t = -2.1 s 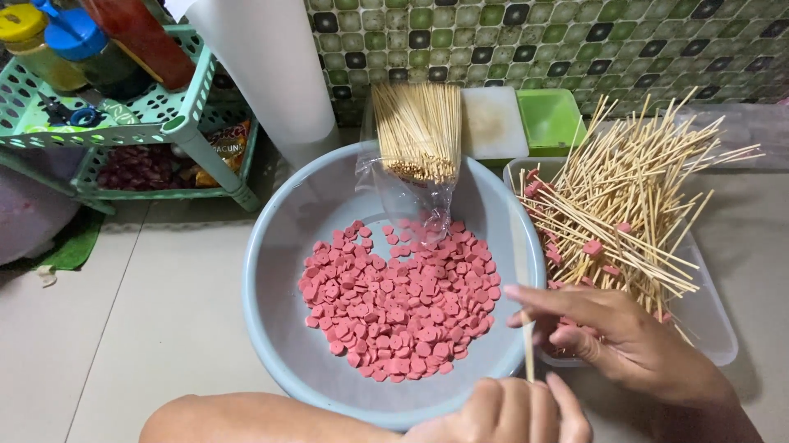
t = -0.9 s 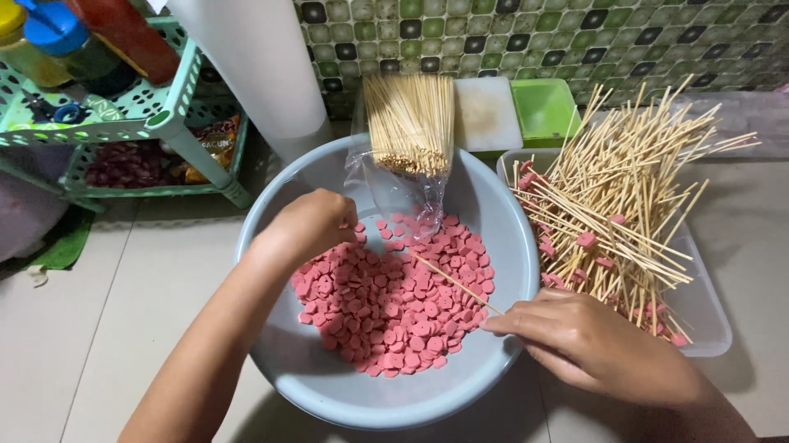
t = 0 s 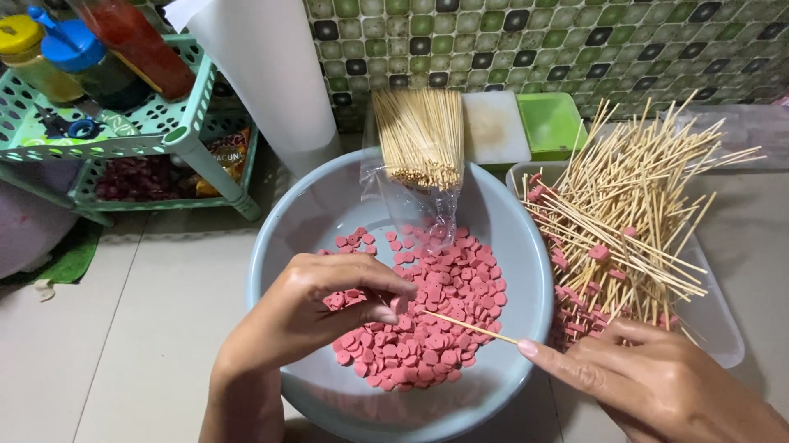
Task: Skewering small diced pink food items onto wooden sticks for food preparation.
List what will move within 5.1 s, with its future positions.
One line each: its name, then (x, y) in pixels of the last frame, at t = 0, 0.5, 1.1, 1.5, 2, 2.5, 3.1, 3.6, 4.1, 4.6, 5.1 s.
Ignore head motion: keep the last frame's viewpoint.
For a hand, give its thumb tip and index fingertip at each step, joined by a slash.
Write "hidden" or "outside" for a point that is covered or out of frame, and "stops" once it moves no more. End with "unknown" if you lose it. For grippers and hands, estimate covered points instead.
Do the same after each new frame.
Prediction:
wooden skewer: (483, 331) (475, 340) (478, 353) (502, 348) (617, 215) hidden hidden hidden hidden hidden hidden
wooden skewer: hidden hidden hidden hidden hidden hidden hidden hidden hidden (550, 307) (518, 308)
pink food slice: (399, 304) (407, 318) (426, 338) (423, 330) hidden hidden hidden hidden hidden hidden hidden
left hand: (392, 326)/(410, 295) (399, 338)/(417, 305) (413, 353)/(427, 326) (407, 348)/(417, 317) (399, 337)/(391, 266) (411, 320)/(408, 265) (405, 217)/(409, 209) (405, 171)/(398, 174) (405, 175)/(404, 173) (592, 371)/(594, 388) (384, 303)/(379, 309)
right hand: (590, 396)/(530, 343) (578, 396)/(517, 349) (561, 396)/(503, 357) (574, 382)/(536, 333) (679, 238)/(675, 224) (649, 235)/(653, 219) (635, 279)/(637, 224) (644, 286)/(639, 229) (640, 291)/(632, 232) (598, 352)/(546, 305) (624, 363)/(559, 320)

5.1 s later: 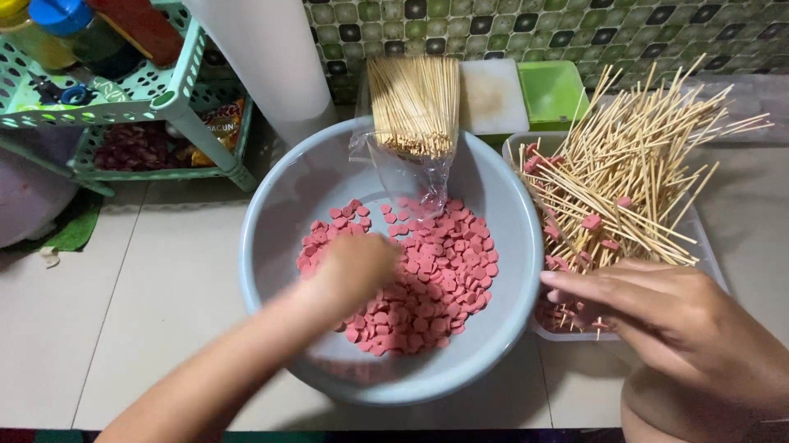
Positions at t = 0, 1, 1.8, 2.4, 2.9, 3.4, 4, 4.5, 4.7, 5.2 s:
wooden skewer: (511, 267) (466, 271) (460, 275) (460, 292) (461, 300) (557, 226) (621, 176) hidden hidden hidden
pink food slice: hidden (393, 237) (405, 240) (401, 267) (409, 279) (471, 199) (561, 149) (553, 146) stops
left hand: (384, 266)/(378, 272) (385, 251)/(397, 227) (402, 258)/(389, 245) (392, 282)/(405, 252) (400, 296)/(412, 270) (393, 284)/(385, 221) (400, 277)/(392, 233) (389, 140)/(387, 142) (397, 128)/(392, 132) (407, 136)/(407, 138)
right hand: (615, 324)/(552, 280) (565, 338)/(506, 266) (573, 348)/(495, 274) (570, 349)/(496, 288) (554, 350)/(491, 294) (653, 263)/(617, 237) (651, 197)/(670, 177) (610, 259)/(600, 211) (608, 274)/(596, 218) (607, 283)/(594, 231)

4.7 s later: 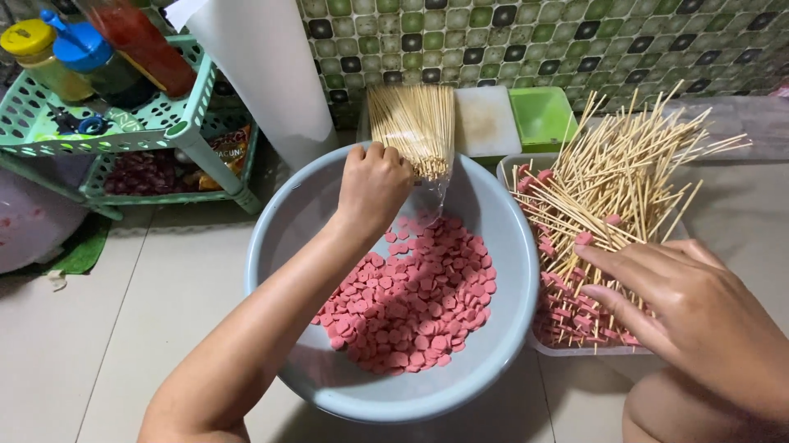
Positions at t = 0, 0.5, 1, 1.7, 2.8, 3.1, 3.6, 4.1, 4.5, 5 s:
wooden skewer: hidden hidden (523, 303) (521, 261) (449, 318) (451, 316) (451, 315) (458, 308) (456, 320) (478, 311)
pink food slice: hidden hidden hidden hidden (395, 299) (398, 297) (399, 295) (409, 290) (411, 303) (411, 295)
left hand: (395, 166)/(391, 169) (404, 173)/(405, 175) (551, 417)/(569, 410) (343, 284)/(342, 283) (389, 304)/(386, 304) (395, 299)/(386, 302) (395, 298)/(387, 303) (389, 306)/(398, 292) (389, 314)/(401, 300) (389, 301)/(386, 289)
right hand: (602, 302)/(586, 248) (602, 311)/(586, 261) (539, 355)/(500, 316) (563, 339)/(514, 301) (549, 374)/(484, 314) (549, 372)/(487, 312) (544, 372)/(485, 315) (549, 364)/(490, 310) (551, 373)/(487, 319) (557, 366)/(515, 301)

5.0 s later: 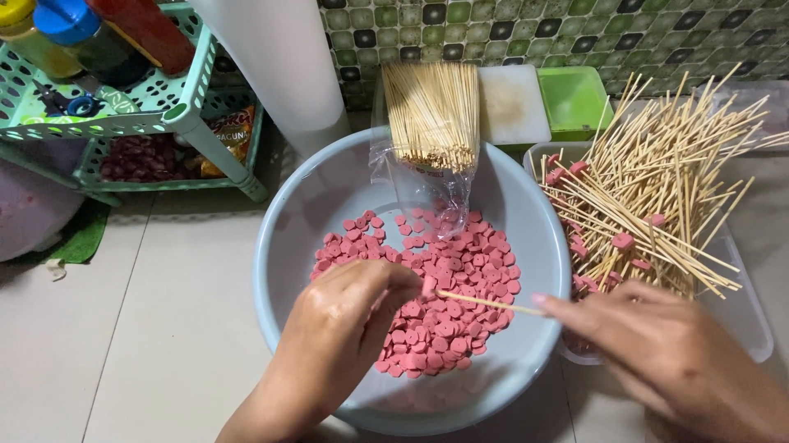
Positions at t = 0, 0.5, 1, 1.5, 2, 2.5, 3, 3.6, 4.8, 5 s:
wooden skewer: (503, 305) (646, 194) (620, 204) hidden hidden hidden hidden hidden hidden hidden
wooden skewer: hidden hidden hidden hidden hidden hidden (547, 289) (541, 233) (501, 263) (480, 280)
pink food slice: (429, 287) (576, 151) (550, 161) hidden hidden hidden hidden hidden hidden hidden
pink food slice: hidden hidden hidden hidden hidden hidden hidden hidden (387, 255) (408, 262)
left hand: (411, 298)/(408, 286) (404, 284)/(396, 280) (411, 293)/(389, 282) (424, 250)/(422, 224) (414, 162)/(408, 148) (422, 163)/(429, 138) (579, 365)/(576, 374) (380, 283)/(377, 268) (378, 264)/(383, 245) (396, 275)/(407, 240)
right hand: (589, 365)/(546, 296) (706, 224)/(699, 214) (677, 241)/(679, 219) (641, 294)/(636, 248) (629, 318)/(622, 270) (627, 320)/(616, 265) (598, 319)/(547, 261) (607, 328)/(570, 286) (590, 329)/(540, 263) (578, 345)/(528, 285)

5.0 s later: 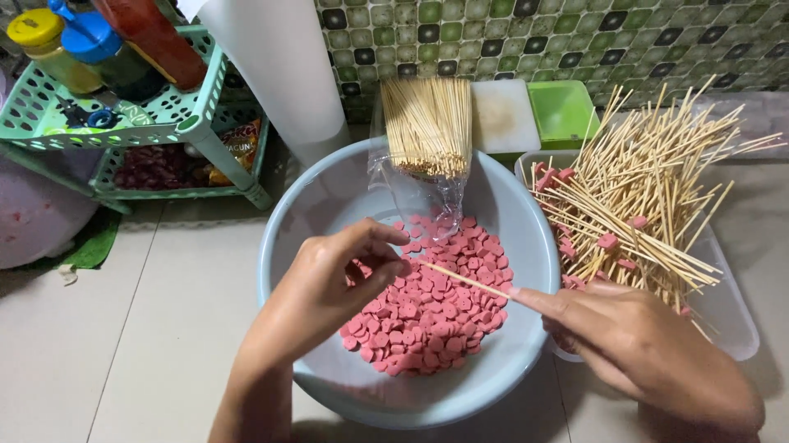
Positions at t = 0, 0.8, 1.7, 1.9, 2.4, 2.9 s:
wooden skewer: (475, 283) (471, 301) (483, 334) (483, 333) (485, 334) (617, 208)
pink food slice: (406, 263) (408, 276) (425, 316) (424, 314) (425, 313) (545, 165)
left hand: (394, 275)/(404, 243) (401, 286)/(399, 253) (408, 326)/(424, 286) (406, 321)/(420, 288) (413, 323)/(429, 290) (388, 290)/(395, 258)
right hand: (570, 345)/(520, 287) (555, 351)/(508, 296) (583, 375)/(519, 328) (585, 376)/(521, 328) (584, 375)/(520, 332) (682, 238)/(648, 223)

